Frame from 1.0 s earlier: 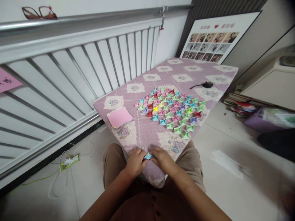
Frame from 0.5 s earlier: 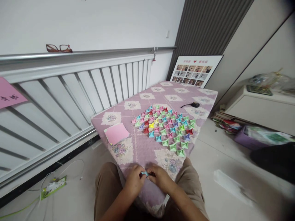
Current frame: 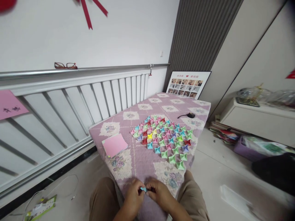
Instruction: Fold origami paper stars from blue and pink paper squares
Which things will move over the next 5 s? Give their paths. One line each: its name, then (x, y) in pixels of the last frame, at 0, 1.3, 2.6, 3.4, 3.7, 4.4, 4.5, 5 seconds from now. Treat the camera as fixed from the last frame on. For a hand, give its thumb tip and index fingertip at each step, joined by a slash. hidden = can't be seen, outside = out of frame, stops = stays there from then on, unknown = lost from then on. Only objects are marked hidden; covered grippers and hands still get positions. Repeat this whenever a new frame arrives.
blue origami paper star: (144, 189) (145, 191) (149, 180) (147, 182) (149, 181) (148, 184) (148, 184) (147, 191)
left hand: (140, 192)/(144, 189) (140, 190)/(145, 191) (148, 185)/(148, 187) (147, 185)/(144, 190) (148, 187)/(145, 193) (146, 180)/(146, 184) (146, 181)/(146, 185) (143, 191)/(146, 190)
right hand: (150, 193)/(148, 193) (148, 190)/(144, 191) (152, 180)/(155, 182) (150, 177)/(152, 183) (150, 176)/(153, 183) (149, 182)/(152, 189) (148, 183)/(151, 189) (150, 189)/(149, 189)

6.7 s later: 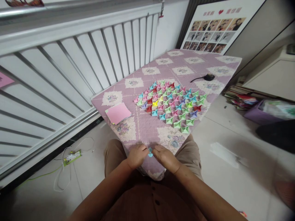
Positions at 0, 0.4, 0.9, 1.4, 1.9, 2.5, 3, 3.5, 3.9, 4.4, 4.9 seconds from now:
right hand: (154, 153)/(153, 156) (154, 155)/(151, 156) (153, 152)/(153, 154) (154, 151)/(154, 150) (156, 152)/(153, 148) (154, 154)/(154, 154) (153, 152)/(154, 155) (154, 156)/(153, 154) (154, 155)/(153, 154) (154, 151)/(155, 153) (154, 150)/(157, 153)

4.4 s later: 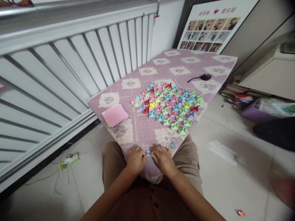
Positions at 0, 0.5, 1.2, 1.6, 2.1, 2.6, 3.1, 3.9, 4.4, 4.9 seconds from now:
blue origami paper star: (148, 153) (148, 150) (148, 149) (147, 151) (147, 152) (146, 156) (147, 164) (146, 164) (148, 162) (149, 164)
right hand: (151, 153)/(152, 155) (151, 153)/(154, 155) (151, 152)/(153, 154) (149, 152)/(153, 152) (154, 153)/(155, 153) (152, 155)/(151, 153) (152, 162)/(149, 156) (152, 156)/(153, 158) (155, 154)/(156, 155) (156, 156)/(156, 154)

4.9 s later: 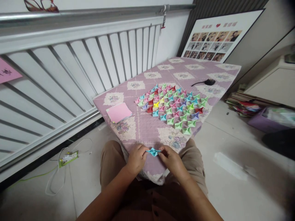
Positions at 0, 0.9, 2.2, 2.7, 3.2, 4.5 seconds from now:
blue origami paper star: (153, 152) (153, 153) (153, 135) stops
left hand: (146, 152)/(150, 152) (149, 155)/(149, 156) (146, 144)/(148, 145) (143, 143)/(145, 138) (142, 146)/(145, 144) (143, 148)/(145, 146)
right hand: (159, 153)/(159, 151) (158, 153)/(156, 153) (162, 141)/(161, 137) (165, 140)/(162, 140) (163, 144)/(160, 143) (160, 146)/(158, 147)

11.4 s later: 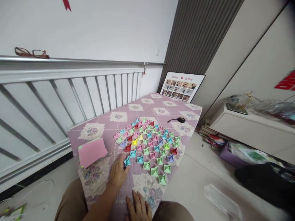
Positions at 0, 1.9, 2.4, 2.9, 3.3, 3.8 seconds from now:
blue origami paper star: (127, 161) (126, 170) stops
bunch of multicolored origami stars: (149, 145) (148, 144) (146, 146) (145, 150) stops
left hand: (127, 165)/(123, 154) (131, 126)/(129, 124) (140, 124)/(140, 123) (149, 122)/(148, 120) (148, 131)/(150, 130) (126, 176)/(125, 153)
right hand: (131, 212)/(126, 198) (172, 135)/(174, 135) (164, 128)/(162, 128) (154, 124)/(155, 123) (153, 129)/(151, 129) (169, 150)/(172, 147)

